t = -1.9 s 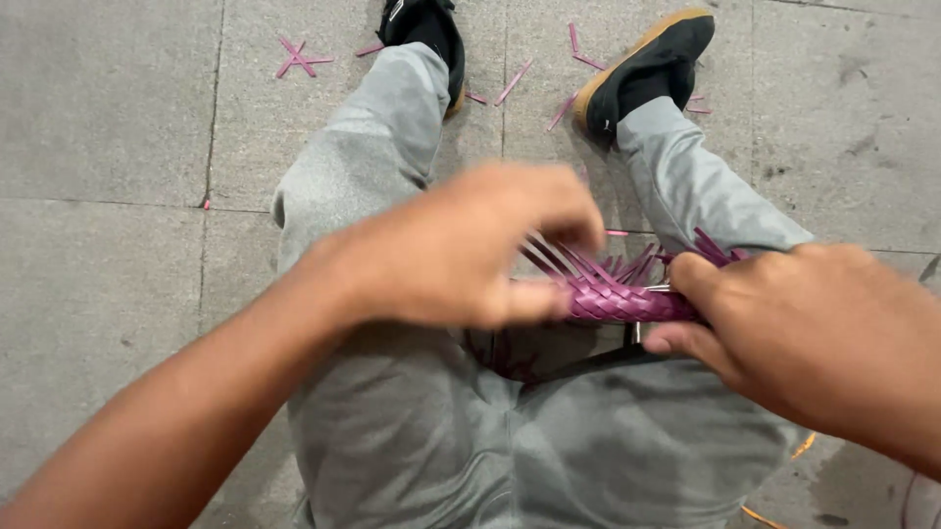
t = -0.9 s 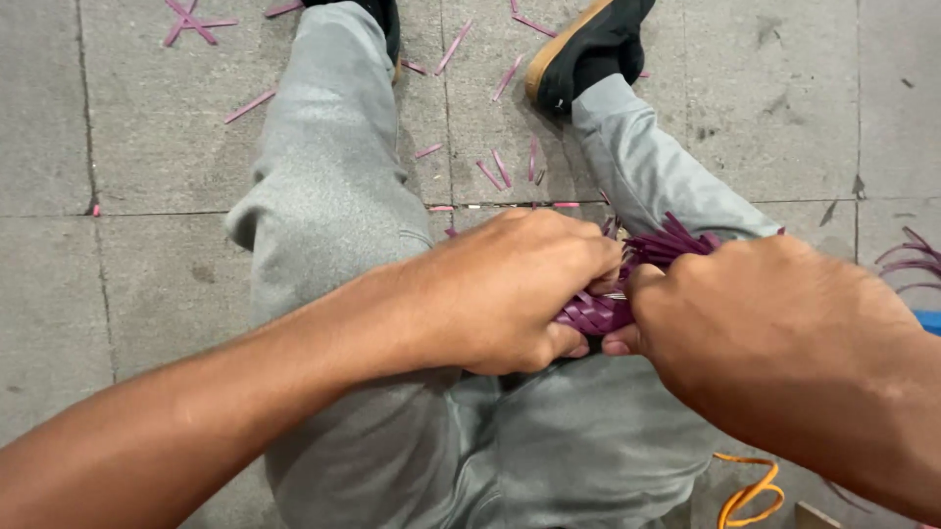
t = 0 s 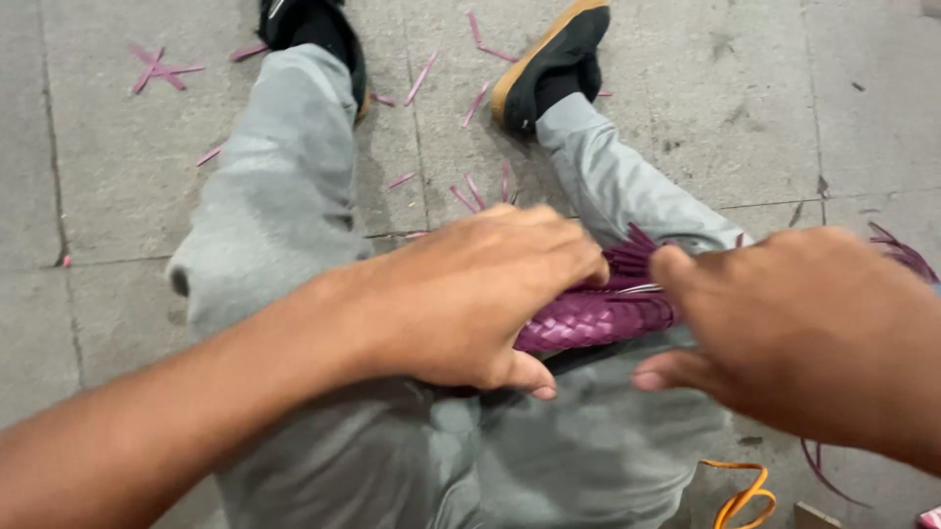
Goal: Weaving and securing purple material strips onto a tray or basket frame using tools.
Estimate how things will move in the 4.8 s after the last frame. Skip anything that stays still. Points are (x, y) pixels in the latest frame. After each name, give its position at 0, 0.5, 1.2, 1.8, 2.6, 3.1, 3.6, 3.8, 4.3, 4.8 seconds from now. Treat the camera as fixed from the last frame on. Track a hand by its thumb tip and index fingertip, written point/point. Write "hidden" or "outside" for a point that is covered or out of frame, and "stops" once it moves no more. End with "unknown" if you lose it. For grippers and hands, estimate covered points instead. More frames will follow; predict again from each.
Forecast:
round purple woven tray: (595, 319) (591, 334) (587, 333) (628, 308) (629, 297) (586, 300) (551, 298) (549, 285) (534, 255) (583, 290)
blue-handled metal weaving tool: (765, 287) (755, 305) (749, 301) (791, 299) (770, 322) (721, 259) (697, 236) (661, 209) (712, 349) (714, 343)
left hand: (553, 392)/(601, 273) (569, 390)/(561, 324) (569, 366)/(558, 315) (593, 360)/(613, 276) (604, 308)/(622, 264) (550, 260)/(605, 181) (427, 112)/(471, 104) (393, 153)/(431, 147) (377, 210)/(409, 155) (424, 212)/(475, 159)
right hand: (658, 381)/(709, 289) (604, 376)/(672, 328) (619, 372)/(666, 328) (665, 364)/(712, 289) (663, 307)/(720, 307) (728, 282)/(741, 270) (685, 266)/(702, 237) (634, 280)/(663, 200) (630, 330)/(661, 289) (652, 362)/(675, 327)

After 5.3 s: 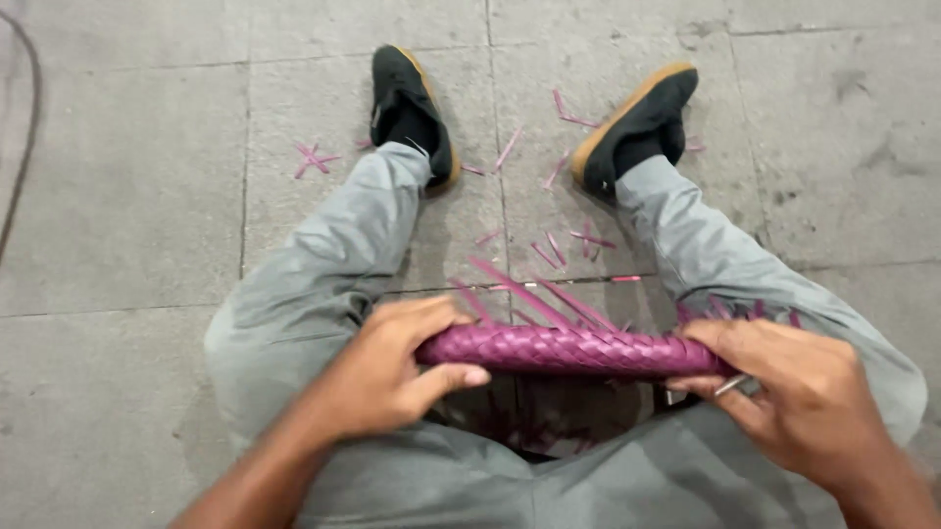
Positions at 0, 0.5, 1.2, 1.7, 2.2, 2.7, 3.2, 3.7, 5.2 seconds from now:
round purple woven tray: (570, 350) (562, 392) (537, 374) (519, 372) (526, 363) (519, 362) (519, 362) (538, 360) (531, 365)
blue-handled metal weaving tool: (738, 384) (759, 419) (742, 411) (750, 488) (641, 478) (623, 481) (667, 494) (649, 487) (634, 427)
left hand: (478, 383)/(465, 342) (503, 466)/(500, 414) (492, 460)/(476, 405) (513, 467)/(515, 400) (526, 454)/(474, 400) (525, 465)/(480, 407) (542, 448)/(483, 415) (551, 473)/(503, 410) (551, 435)/(550, 411)
right hand: (685, 394)/(695, 344) (721, 428)/(707, 382) (701, 412)/(689, 374) (779, 503)/(756, 473) (684, 506)/(657, 464) outside/(644, 468) outside/(703, 509) (703, 527)/(685, 491) (611, 493)/(643, 425)

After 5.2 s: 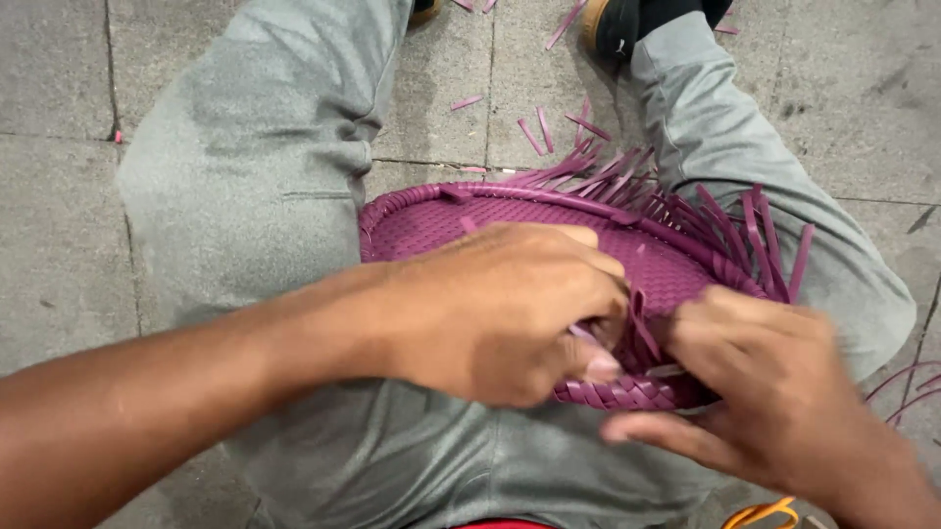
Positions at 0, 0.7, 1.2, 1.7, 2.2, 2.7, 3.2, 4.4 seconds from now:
round purple woven tray: (566, 279) (561, 286) (553, 281) (557, 276) (563, 264) (609, 259) (642, 278) (595, 259)
blue-handled metal weaving tool: (676, 370) (673, 432) (663, 424) (691, 406) (648, 385) (746, 446) (728, 399) (804, 369)
left hand: (605, 386)/(599, 351) (569, 362)/(555, 303) (554, 349)/(559, 308) (597, 345)/(550, 317) (600, 339)/(569, 311) (627, 304)/(583, 298) (631, 358)/(575, 325) (661, 361)/(601, 347)
right hand: (632, 436)/(690, 371) (684, 457)/(689, 414) (670, 443)/(668, 401) (671, 411)/(683, 380) (664, 406)/(687, 402) (656, 410)/(696, 436) (728, 435)/(734, 417) (661, 417)/(719, 389)

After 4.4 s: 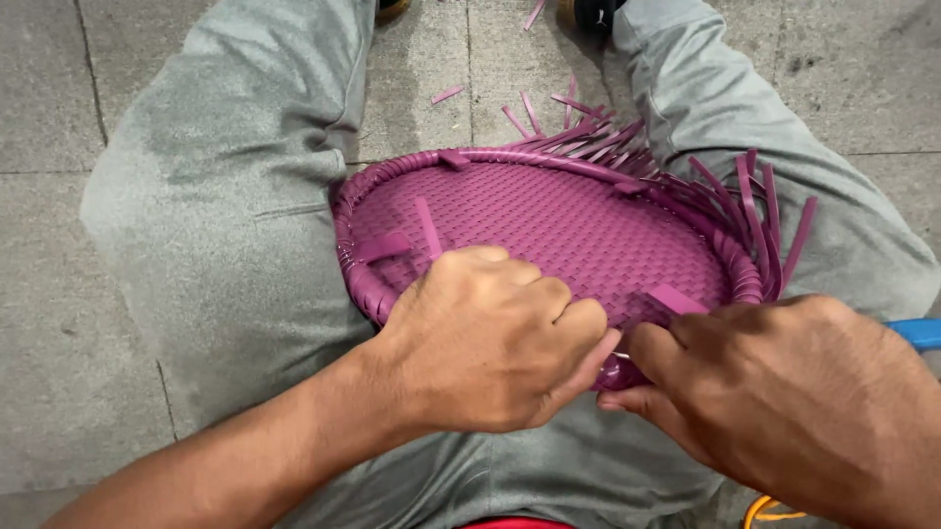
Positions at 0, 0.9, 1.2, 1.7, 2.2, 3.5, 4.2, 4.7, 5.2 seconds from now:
round purple woven tray: (547, 257) (620, 167) (603, 147) (581, 141) (487, 181) (733, 267) (778, 388) (672, 381) (645, 397)
blue-handled metal weaving tool: (779, 345) (827, 163) (841, 110) (858, 115) hidden (857, 518) outside outside outside
left hand: (612, 353)/(549, 346) outside outside outside outside outside/(426, 418) outside outside outside
right hand: (637, 410)/(698, 375) (733, 193)/(765, 126) (762, 137)/(757, 89) (802, 140)/(784, 90) (532, 335)/(559, 310) (775, 466)/(771, 468) (851, 496)/(824, 493) outside/(618, 516) outside/(588, 485)

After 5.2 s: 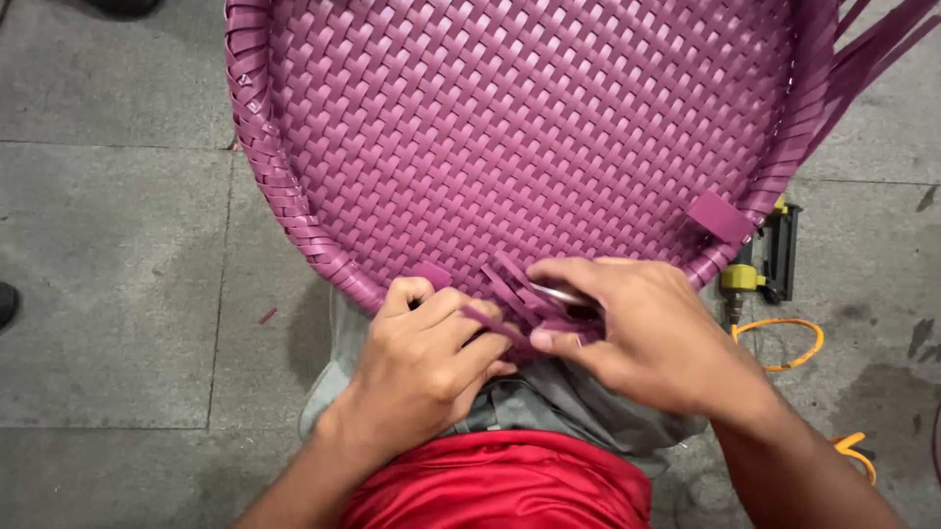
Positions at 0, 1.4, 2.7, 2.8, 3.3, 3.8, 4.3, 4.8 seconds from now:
round purple woven tray: (529, 110) (457, 132) (458, 142) (461, 142) (443, 140) (443, 146) (453, 146) (546, 142)
blue-handled metal weaving tool: (581, 303) (647, 392) (657, 278) (660, 279) (669, 336) (658, 362) (652, 359) (607, 336)
left hand: (510, 372)/(508, 343) (499, 344)/(518, 322) (507, 334)/(519, 311) (507, 334)/(518, 315) (506, 340)/(525, 309) (511, 333)/(524, 304) (509, 334)/(524, 309) (489, 367)/(512, 347)
right hand: (539, 342)/(539, 266) (592, 386)/(578, 341) (573, 330)/(589, 314) (572, 329)/(583, 314) (592, 354)/(606, 336) (591, 365)/(591, 342) (582, 362)/(577, 328) (571, 409)/(584, 280)

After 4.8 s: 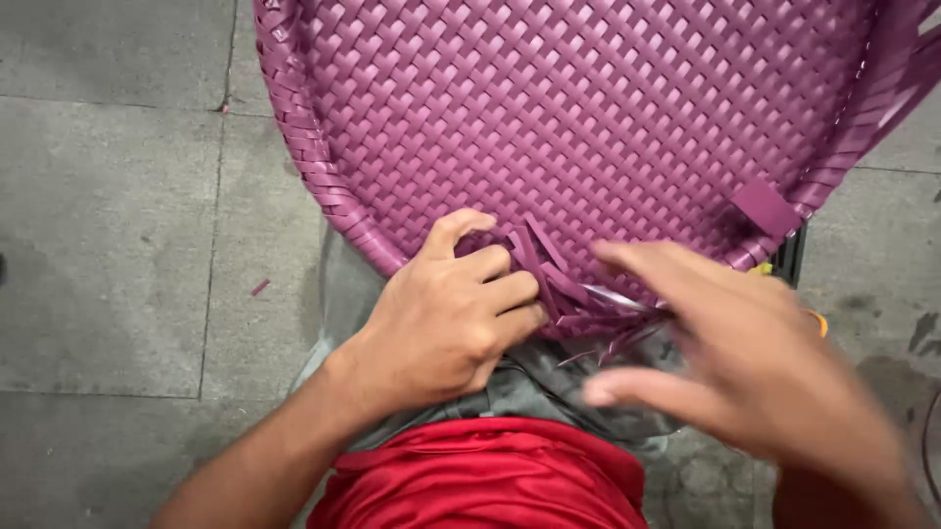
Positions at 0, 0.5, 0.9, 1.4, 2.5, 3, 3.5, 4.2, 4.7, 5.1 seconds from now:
round purple woven tray: (581, 96) (588, 94) (587, 100) (588, 95) (588, 103) (590, 107) (568, 98) (567, 106) (593, 108) (616, 128)
blue-handled metal weaving tool: (640, 306) (605, 288) (597, 285) (585, 266) (604, 345) (612, 312) (607, 308) hidden hidden hidden
left hand: (510, 338)/(535, 318) (497, 340)/(527, 318) (496, 335)/(516, 321) (511, 329)/(538, 301) (533, 335)/(537, 301) (530, 328)/(530, 301) (530, 326)/(538, 299) (528, 322)/(535, 291) (522, 320)/(535, 287) (540, 334)/(545, 299)
right hand: (599, 382)/(616, 246) (569, 341)/(567, 309) (560, 341)/(562, 289) (556, 313)/(559, 289) (567, 336)/(566, 307) (559, 322)/(573, 319) (563, 328)/(579, 318) (648, 307)/(651, 299) (748, 272)/(807, 262) (746, 249)/(778, 230)

